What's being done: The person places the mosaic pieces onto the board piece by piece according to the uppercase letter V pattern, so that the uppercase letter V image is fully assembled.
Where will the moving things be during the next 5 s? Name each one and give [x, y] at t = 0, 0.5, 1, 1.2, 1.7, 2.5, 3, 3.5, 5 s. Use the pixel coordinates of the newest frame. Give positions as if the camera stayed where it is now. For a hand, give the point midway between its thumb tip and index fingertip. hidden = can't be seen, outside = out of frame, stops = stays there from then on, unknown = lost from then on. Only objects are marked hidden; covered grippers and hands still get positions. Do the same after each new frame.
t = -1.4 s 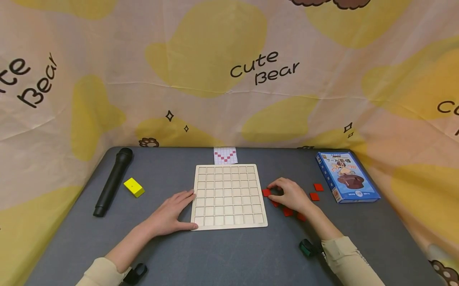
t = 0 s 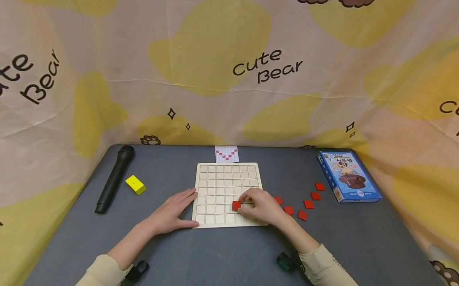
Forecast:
red square mosaic tile: [278, 200] [278, 200] [278, 200] [278, 200] [278, 200] [277, 199] [275, 197] [255, 196] [220, 199]
right hand: [237, 207] [231, 210] [230, 210] [231, 208] [259, 200] [277, 200] [275, 199] [255, 199] [220, 201]

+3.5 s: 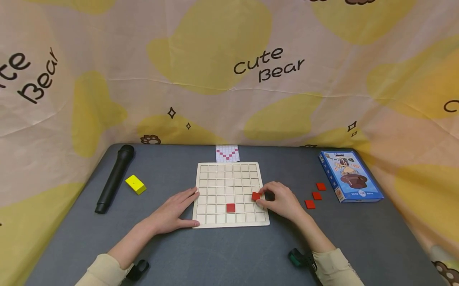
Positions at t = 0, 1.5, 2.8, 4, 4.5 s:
red square mosaic tile: [256, 196] [221, 199] stops
red square mosaic tile: [290, 211] [290, 211] hidden [289, 210] [279, 204]
right hand: [256, 199] [221, 201] [276, 204] [288, 212] [279, 205]

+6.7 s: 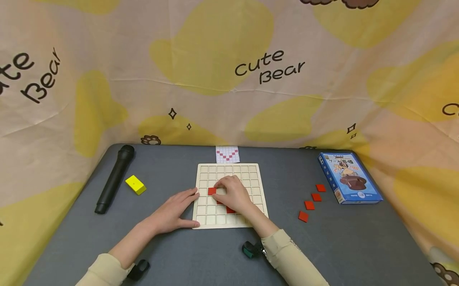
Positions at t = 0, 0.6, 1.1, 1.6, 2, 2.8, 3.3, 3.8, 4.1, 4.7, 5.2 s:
red square mosaic tile: [310, 205] [310, 205] [310, 205] [310, 205] [309, 204] [305, 203] [288, 197] [267, 193] [255, 191] [232, 188] [213, 185]
right hand: [211, 192] [223, 192] [255, 195] [292, 201] [307, 205] [302, 204] [285, 199] [264, 194] [253, 192] [228, 190] [212, 185]

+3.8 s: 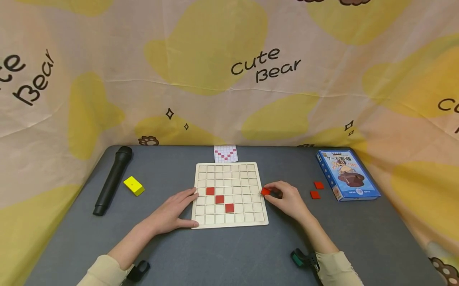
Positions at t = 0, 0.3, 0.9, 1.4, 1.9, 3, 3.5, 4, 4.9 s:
red square mosaic tile: [265, 191] [254, 190] [230, 188] [211, 185] [203, 184] stops
right hand: [262, 193] [251, 191] [226, 190] [210, 185] [202, 185] [217, 186] [250, 193] [290, 201] [304, 217]

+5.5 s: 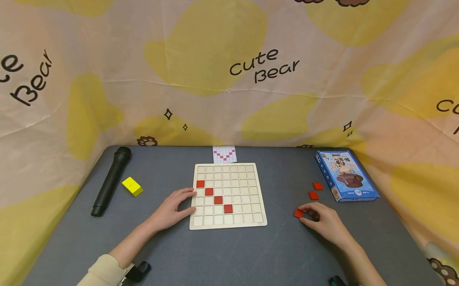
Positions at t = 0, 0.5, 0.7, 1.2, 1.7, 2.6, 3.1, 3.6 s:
red square mosaic tile: [298, 213] [280, 205] [269, 202] [245, 201] [238, 199] stops
right hand: [297, 215] [278, 207] [267, 204] [244, 202] [237, 199] [238, 199] [264, 194] [291, 195]

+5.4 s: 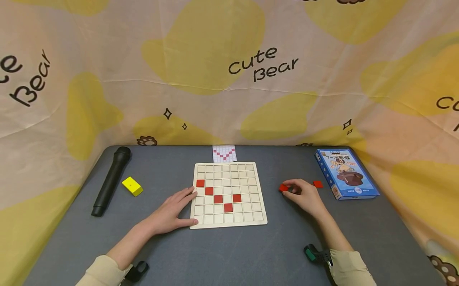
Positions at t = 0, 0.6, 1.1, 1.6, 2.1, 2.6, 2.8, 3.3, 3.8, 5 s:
red square mosaic tile: [283, 188] [261, 187] [247, 188] stops
red square mosaic tile: [318, 184] [318, 184] [318, 184] [318, 184] [318, 184] [314, 184] [312, 183] [308, 183] [305, 183] hidden
right hand: [281, 189] [258, 188] [245, 189] [243, 189] [262, 182] [296, 180] [304, 181] stops

